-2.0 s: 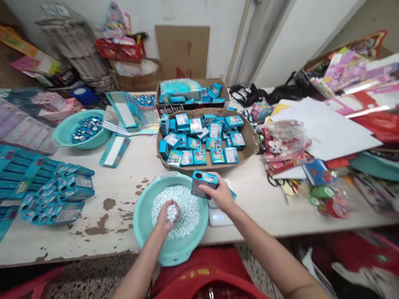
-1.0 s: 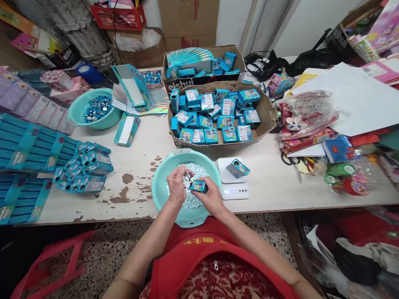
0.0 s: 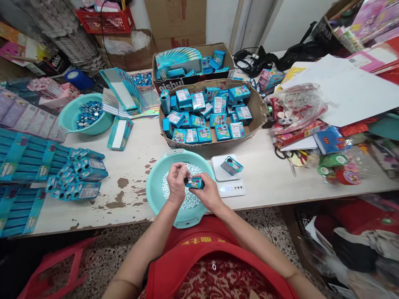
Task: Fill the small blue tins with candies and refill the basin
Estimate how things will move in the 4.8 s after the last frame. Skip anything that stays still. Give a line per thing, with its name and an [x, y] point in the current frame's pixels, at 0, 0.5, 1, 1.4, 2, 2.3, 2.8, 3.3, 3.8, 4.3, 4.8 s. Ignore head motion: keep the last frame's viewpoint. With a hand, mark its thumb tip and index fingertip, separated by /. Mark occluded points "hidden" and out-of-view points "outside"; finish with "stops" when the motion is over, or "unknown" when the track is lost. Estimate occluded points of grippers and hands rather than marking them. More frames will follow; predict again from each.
small blue candy tin: [195, 183] [199, 174] [204, 174] [203, 177] [194, 185] [188, 192] [192, 187] [192, 188] [193, 190] [229, 196] [234, 206]
handful of white candies: [186, 179] hidden hidden hidden [171, 192] [176, 185] [180, 183] [182, 182] hidden hidden hidden
right hand: [190, 188]/[192, 179] [192, 179]/[196, 169] [199, 177]/[206, 170] [198, 179]/[205, 172] [193, 189]/[196, 182] [185, 195]/[186, 187] [186, 193]/[190, 184] [187, 193]/[190, 184] [190, 196]/[193, 186] [226, 203]/[230, 191] [232, 212]/[235, 202]

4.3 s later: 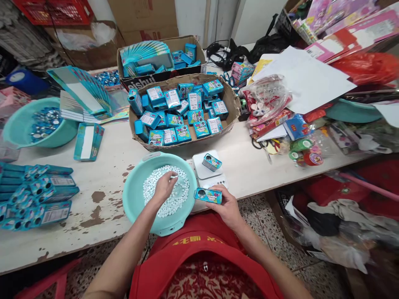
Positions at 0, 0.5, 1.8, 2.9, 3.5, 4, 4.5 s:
small blue candy tin: [211, 163] [214, 163] [114, 182] stops
small blue candy tin: [208, 196] [215, 205] [209, 163] [209, 163] [199, 170] [173, 187] [173, 187]
left hand: [179, 178]/[180, 176] [209, 164]/[214, 159] [175, 173]/[177, 174] [179, 208]/[179, 205] [161, 174]/[162, 181] [148, 166]/[155, 176] [148, 165]/[154, 174]
right hand: [206, 204]/[209, 191] [213, 211]/[216, 200] [233, 184]/[235, 182] [202, 190]/[204, 188] [193, 175]/[199, 167] [171, 192]/[173, 183] [171, 193]/[172, 183]

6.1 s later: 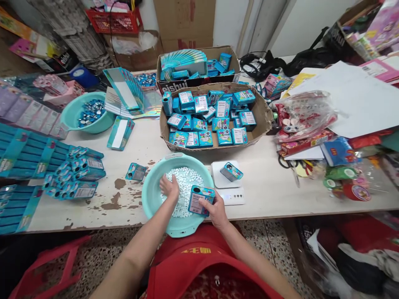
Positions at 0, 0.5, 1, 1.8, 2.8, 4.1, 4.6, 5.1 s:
small blue candy tin: [201, 200] [204, 198] [200, 198] [186, 197] [186, 197] [203, 182] [200, 181] [193, 189]
left hand: [172, 173]/[166, 171] [190, 200]/[192, 195] [195, 207]/[195, 203] [168, 180]/[171, 182] [172, 174]/[175, 179] [186, 204]/[187, 201] [201, 204]/[199, 201] [175, 181]/[176, 186]
right hand: [200, 197]/[203, 190] [203, 196]/[206, 189] [197, 201]/[202, 191] [183, 200]/[186, 191] [183, 200]/[184, 191] [199, 184]/[206, 178] [196, 184]/[203, 177] [191, 192]/[195, 184]

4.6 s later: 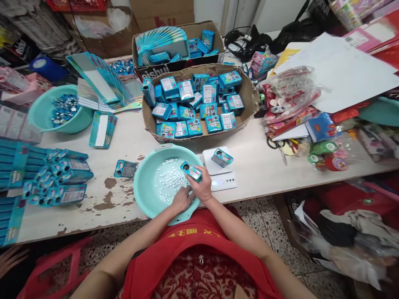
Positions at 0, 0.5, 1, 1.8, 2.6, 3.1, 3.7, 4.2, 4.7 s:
small blue candy tin: [191, 172] [185, 180] [180, 184] [182, 183] [186, 184] [220, 196] [249, 192] stops
handful of white candies: hidden [165, 188] [164, 178] [169, 178] hidden hidden hidden hidden hidden
left hand: [195, 194]/[193, 192] [166, 174]/[168, 179] [160, 166]/[160, 170] [163, 161]/[168, 170] [163, 159]/[166, 164] [191, 173]/[191, 172] [215, 152]/[220, 152] [207, 149]/[205, 147] [181, 183]/[179, 182]
right hand: [187, 175]/[194, 167] [183, 183]/[186, 175] [175, 191]/[177, 181] [178, 190]/[180, 180] [184, 190]/[186, 179] [217, 201]/[221, 191] [250, 193]/[253, 188] [253, 194]/[257, 189] [248, 194]/[253, 189]

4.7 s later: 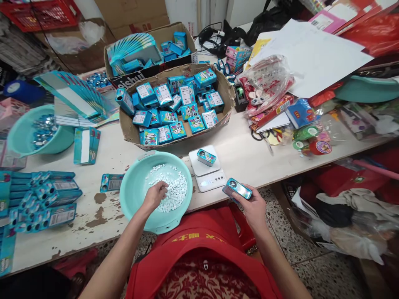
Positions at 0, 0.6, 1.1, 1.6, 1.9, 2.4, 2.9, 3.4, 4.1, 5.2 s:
small blue candy tin: [206, 158] [206, 158] [87, 168] [92, 192] stops
small blue candy tin: [238, 189] [235, 186] [205, 161] [206, 160] [206, 160] [206, 160] [192, 172] [170, 188] [181, 177] [207, 160]
left hand: [168, 189]/[167, 188] [192, 169]/[196, 158] [95, 172]/[76, 170] [96, 192]/[78, 191] [139, 176]/[137, 171] [180, 199]/[178, 200] [145, 171]/[149, 186] [134, 171]/[146, 183] [141, 170]/[147, 181] [158, 187]/[159, 186]
right hand: [234, 192]/[240, 185] [231, 189]/[236, 182] [201, 164]/[207, 156] [234, 172]/[238, 169] [230, 178]/[233, 176] [218, 174]/[223, 167] [186, 179]/[191, 168] [166, 194]/[168, 184] [178, 182]/[181, 171] [239, 221]/[241, 220]

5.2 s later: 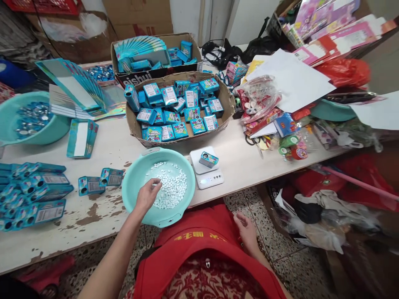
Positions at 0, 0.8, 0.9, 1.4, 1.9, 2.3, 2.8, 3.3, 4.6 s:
small blue candy tin: [209, 159] [209, 159] [209, 159] [208, 160] [178, 176] [181, 171] [210, 160] [209, 160] [195, 162]
left hand: [162, 182]/[161, 182] [176, 201]/[176, 195] [175, 204]/[175, 198] [164, 170]/[165, 182] [150, 158]/[163, 168] [147, 154]/[157, 158] [155, 176]/[155, 181] [156, 182]/[155, 187] [169, 161]/[179, 158]
right hand: [235, 216]/[236, 215] [237, 202]/[237, 202] [237, 201]/[236, 200] [208, 163]/[212, 156] [177, 182]/[177, 172] [182, 175]/[183, 166] [211, 161]/[215, 156] [179, 198]/[182, 188] [199, 163]/[198, 156]

